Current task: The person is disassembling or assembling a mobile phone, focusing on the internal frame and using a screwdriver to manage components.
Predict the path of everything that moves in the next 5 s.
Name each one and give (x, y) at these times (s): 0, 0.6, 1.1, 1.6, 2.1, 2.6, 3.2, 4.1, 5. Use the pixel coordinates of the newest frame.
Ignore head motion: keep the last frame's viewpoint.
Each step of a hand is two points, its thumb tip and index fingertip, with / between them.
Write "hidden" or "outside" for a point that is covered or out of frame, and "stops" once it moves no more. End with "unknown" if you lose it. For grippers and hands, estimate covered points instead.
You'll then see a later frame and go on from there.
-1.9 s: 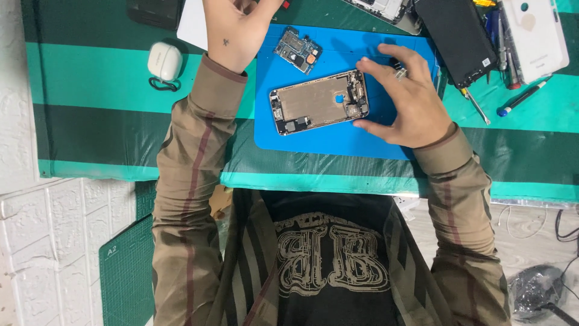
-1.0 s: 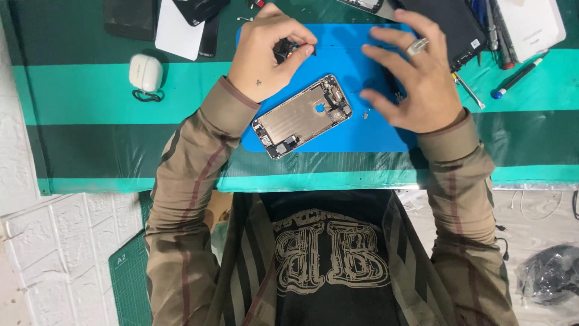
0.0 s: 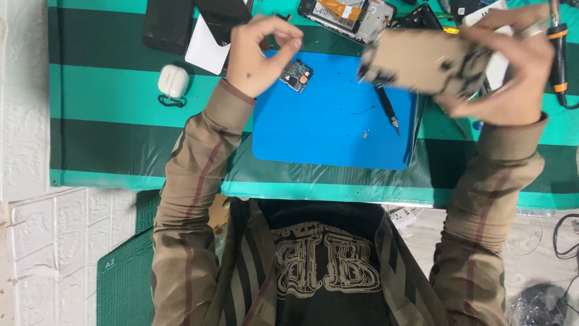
gold phone rear housing: (425, 63) (445, 28) (487, 53) (447, 78) (444, 87) (451, 84) (448, 79) (474, 92) (472, 87)
left hand: (298, 37)/(300, 39) (335, 69)/(335, 70) (334, 70)/(335, 71) (334, 75)/(336, 74) stops
right hand: (439, 89)/(467, 26) (444, 62)/outside (557, 28)/outside (502, 50)/outside (495, 61)/(497, 7) (491, 70)/(486, 28) (485, 71)/(461, 34) (525, 52)/(488, 24) (535, 53)/(486, 22)

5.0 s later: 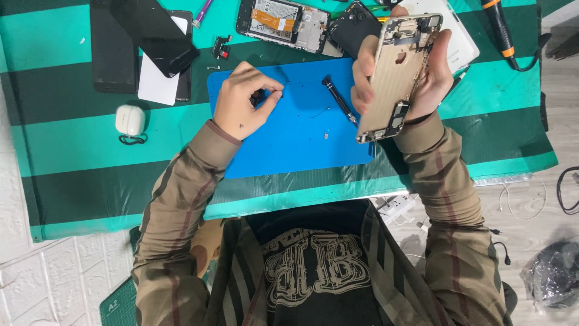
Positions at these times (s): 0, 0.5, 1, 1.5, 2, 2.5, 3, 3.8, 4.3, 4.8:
gold phone rear housing: (397, 78) (384, 74) (389, 76) (383, 81) (359, 86) (330, 110) (322, 118) (315, 122) (327, 120) (338, 110)
left hand: (281, 90)/(283, 90) (282, 90)/(283, 88) (281, 90)/(284, 90) (282, 90)/(284, 90) (288, 86)/(288, 83) (303, 98)/(302, 95) (298, 97)/(300, 105) (297, 99)/(292, 112) (296, 102)/(299, 106) (298, 111)/(301, 106)
right hand: (447, 35)/(394, 15) (437, 50)/(373, 12) (441, 53)/(379, 15) (434, 55)/(369, 25) (396, 70)/(348, 25) (359, 104)/(332, 52) (350, 119)/(325, 63) (344, 122)/(315, 68) (358, 109)/(324, 64) (377, 89)/(339, 58)

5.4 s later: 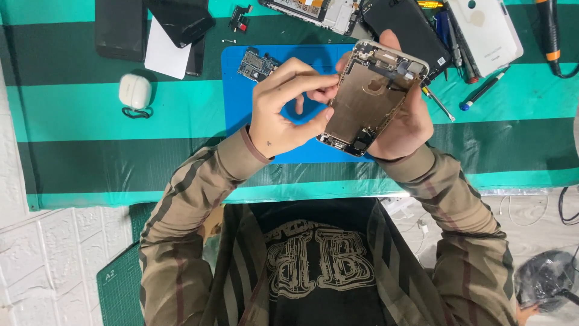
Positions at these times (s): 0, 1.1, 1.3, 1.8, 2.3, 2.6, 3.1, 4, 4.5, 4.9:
gold phone rear housing: (372, 99) (377, 104) (377, 106) (378, 107) (376, 104) (376, 104) (374, 104) (377, 114) (354, 131) (353, 136)
left hand: (333, 104)/(335, 81) (335, 109)/(340, 92) (336, 109)/(341, 94) (335, 109)/(340, 97) (336, 111)/(336, 94) (336, 112)/(334, 94) (334, 110)/(335, 87) (331, 105)/(333, 91) (321, 98)/(330, 102) (321, 98)/(321, 102)
right hand: (417, 85)/(383, 34) (434, 78)/(373, 44) (432, 82)/(370, 52) (432, 81)/(367, 52) (438, 65)/(348, 47) (440, 69)/(349, 47) (434, 67)/(354, 46) (429, 80)/(355, 70) (384, 121)/(340, 95) (380, 125)/(336, 96)

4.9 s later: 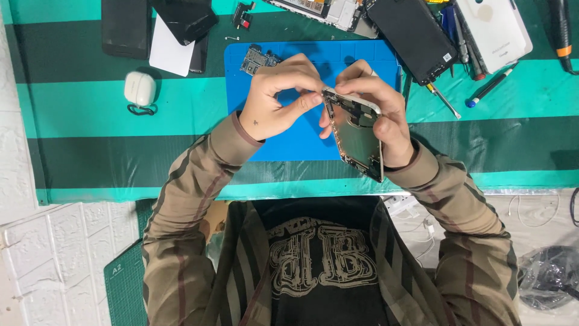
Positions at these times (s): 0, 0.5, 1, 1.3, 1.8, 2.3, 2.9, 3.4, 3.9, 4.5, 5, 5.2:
left hand: (323, 95)/(323, 98) (324, 94)/(323, 98) (322, 103)/(320, 104) (321, 108)/(320, 109) (319, 109)/(321, 107) (319, 108)/(321, 106) (319, 106)/(320, 107) (319, 106)/(320, 107) (319, 101)/(317, 102) (320, 104)/(320, 104) (320, 105)/(320, 104) (323, 101)/(324, 98)
right hand: (382, 121)/(337, 93) (391, 104)/(339, 86) (400, 80)/(345, 82) (398, 81)/(344, 84) (395, 84)/(344, 83) (395, 84)/(342, 84) (393, 85)/(342, 83) (394, 85)/(342, 86) (391, 82)/(340, 81) (394, 78)/(341, 80) (394, 78)/(342, 80) (396, 76)/(344, 75)

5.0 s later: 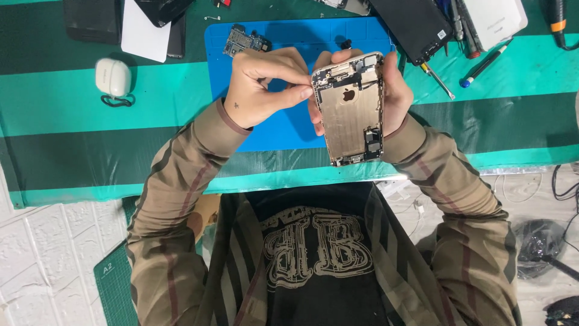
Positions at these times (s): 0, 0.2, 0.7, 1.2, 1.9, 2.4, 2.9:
gold phone rear housing: (350, 110) (351, 108) (344, 101) (356, 83) (389, 53) (381, 55) (337, 23)
left hand: (311, 89)/(310, 88) (314, 85)/(315, 81) (315, 69)/(310, 72) (310, 63)/(308, 60) (346, 122)/(353, 84) (350, 119)/(347, 87) (326, 78)/(319, 36)
right hand: (390, 57)/(335, 60) (392, 55)/(336, 55) (382, 71)/(330, 55) (406, 43)/(347, 22) (461, 22)/(374, 8) (453, 28)/(365, 11) (331, 75)/(330, 35)

